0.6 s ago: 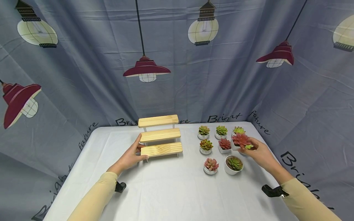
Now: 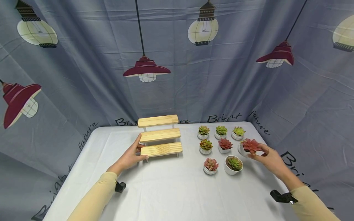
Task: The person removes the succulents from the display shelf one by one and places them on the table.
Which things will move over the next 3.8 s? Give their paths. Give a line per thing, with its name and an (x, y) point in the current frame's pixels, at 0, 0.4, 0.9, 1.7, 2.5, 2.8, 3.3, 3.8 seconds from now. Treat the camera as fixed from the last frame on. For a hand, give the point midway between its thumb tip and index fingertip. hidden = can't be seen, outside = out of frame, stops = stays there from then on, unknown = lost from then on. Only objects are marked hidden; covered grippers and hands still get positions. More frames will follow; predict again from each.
red succulent in a square white pot: (248, 147) (254, 151) (255, 156) (254, 160) stops
right hand: (254, 150) (258, 153) (260, 158) (260, 163) (262, 164) stops

